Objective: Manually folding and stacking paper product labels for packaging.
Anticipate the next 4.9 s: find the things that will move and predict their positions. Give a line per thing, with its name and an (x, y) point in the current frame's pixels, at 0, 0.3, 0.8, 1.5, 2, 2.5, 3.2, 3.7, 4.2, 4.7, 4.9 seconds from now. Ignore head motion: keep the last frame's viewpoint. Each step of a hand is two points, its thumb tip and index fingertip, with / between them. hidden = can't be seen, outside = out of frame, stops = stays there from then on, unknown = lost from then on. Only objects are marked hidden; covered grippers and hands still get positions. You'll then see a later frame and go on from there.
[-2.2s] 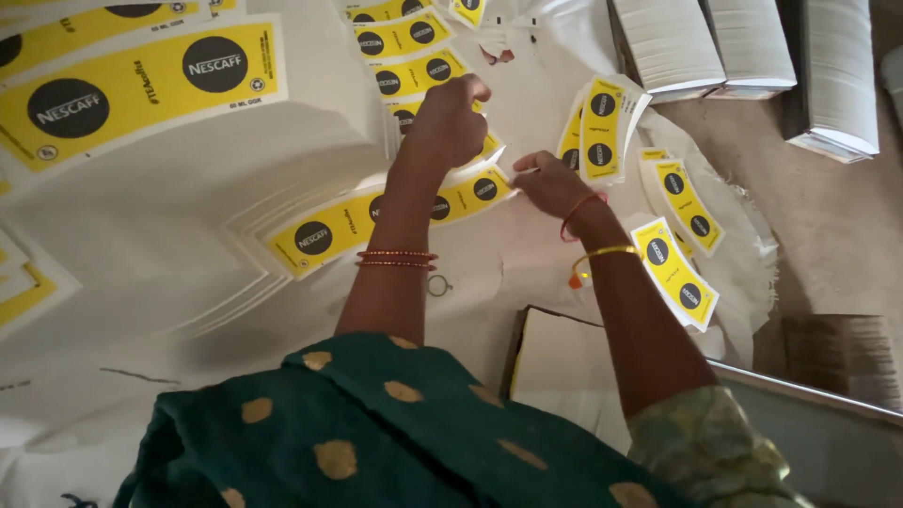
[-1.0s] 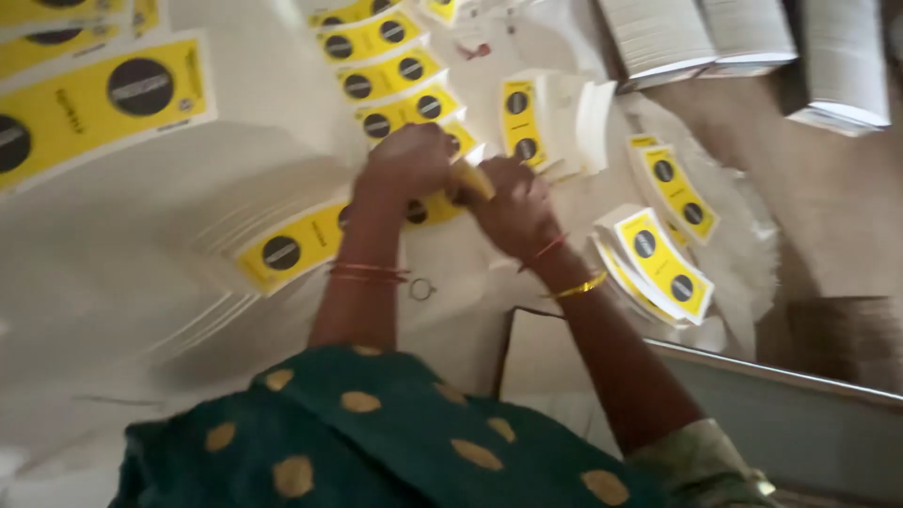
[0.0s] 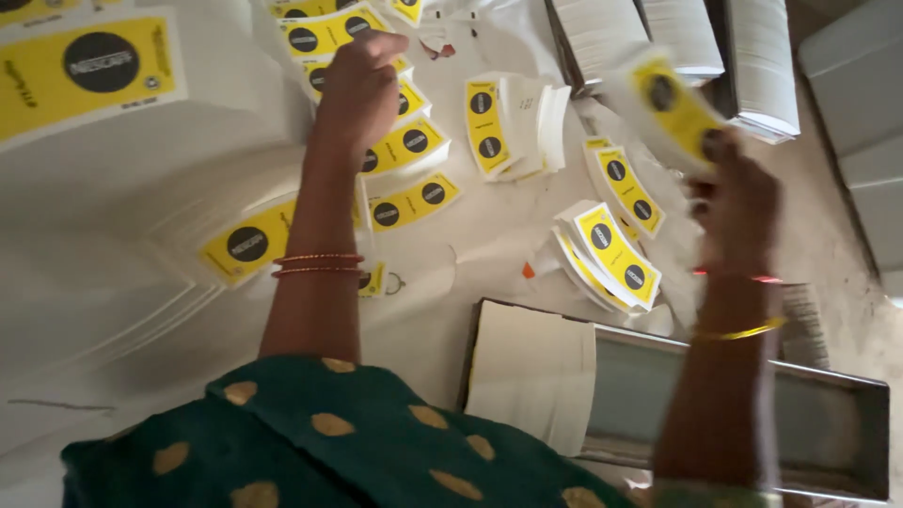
stack of yellow Nescafe labels: (677, 113) (645, 197) (653, 210) stops
single yellow Nescafe label: (409, 203) (409, 203) (409, 203) (444, 206) (670, 199) (664, 205) stops
bunch of yellow Nescafe labels: (395, 150) (395, 150) (395, 150) (395, 150) (395, 150) (395, 150) (395, 150) (413, 99) (407, 35) (565, 68) (742, 84)
left hand: (377, 70)/(400, 42) (384, 77)/(404, 53) (389, 75)/(407, 54) (398, 129)/(399, 109) (400, 75)/(413, 58) (375, 4)/outside outside (414, 69)/(402, 33) outside/(338, 17) outside (490, 38)/(462, 9)
right hand: (707, 142)/(685, 157) (679, 210)/(665, 220) (461, 194)/(467, 191) (492, 186)/(492, 205) (707, 214)/(704, 230) (454, 135)/(461, 116) (416, 91)/(428, 97) (404, 87)/(404, 59) (409, 100)/(410, 73) (598, 76)/(615, 81) (749, 90)/(743, 92)

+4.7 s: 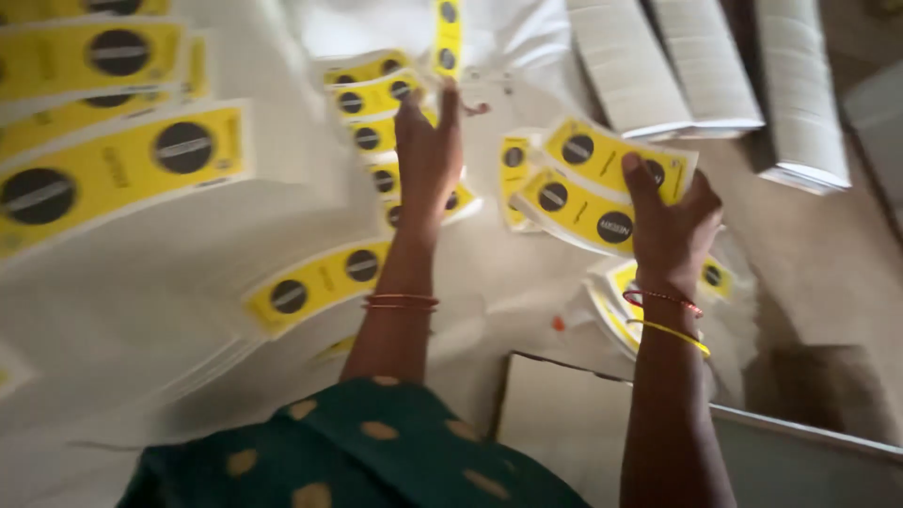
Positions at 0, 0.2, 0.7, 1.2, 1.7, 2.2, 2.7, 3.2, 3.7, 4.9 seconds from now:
bunch of yellow Nescafe labels: (600, 186) (777, 199) (666, 445) (539, 346) (576, 346) (498, 337) stops
bunch of yellow Nescafe labels: (449, 202) (449, 202) (449, 202) (449, 202) (449, 202) (449, 202) (449, 202) (461, 205) (441, 201) (517, 213)
left hand: (453, 87)/(416, 87) (532, 134)/(507, 107) (567, 313)/(583, 301) (515, 271)/(518, 261) (531, 222)/(495, 206) (419, 159)/(423, 134) (400, 154)/(403, 131) (399, 154)/(400, 131) (382, 153)/(390, 122) (501, 219)/(485, 187)
right hand: (639, 163)/(656, 165) (798, 179)/(794, 178) (621, 340)/(615, 305) (547, 315)/(571, 288) (570, 284)/(574, 259) (534, 274)/(554, 242) (452, 189)/(484, 207) (445, 181)/(476, 173) (425, 198)/(458, 197) (517, 238)/(533, 227)

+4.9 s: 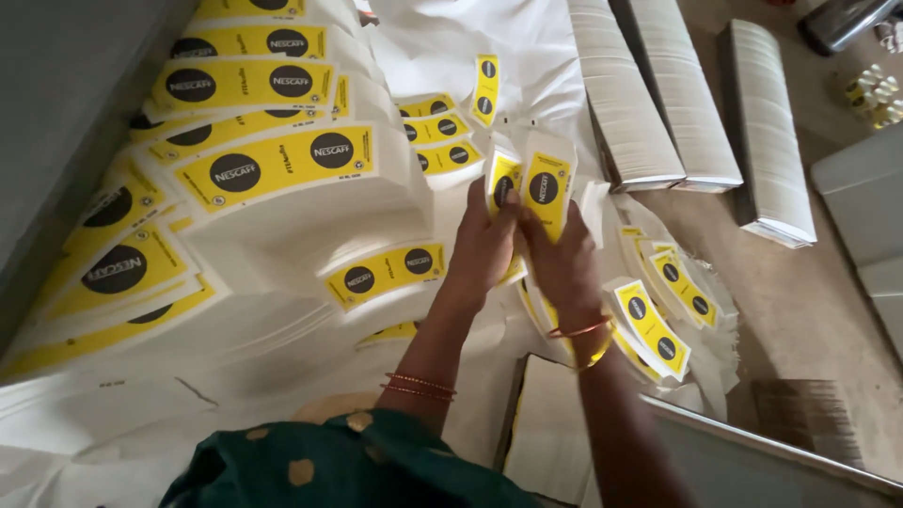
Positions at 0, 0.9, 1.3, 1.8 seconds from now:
bunch of yellow Nescafe labels: (529, 190) (542, 240) (582, 283) (578, 282)
left hand: (514, 196)/(499, 173) (509, 197)/(544, 204) (567, 272)/(542, 269) (556, 248)/(520, 222)
right hand: (525, 215)/(535, 209) (554, 234)/(562, 223) (579, 279)/(598, 256) (552, 201)/(559, 187)

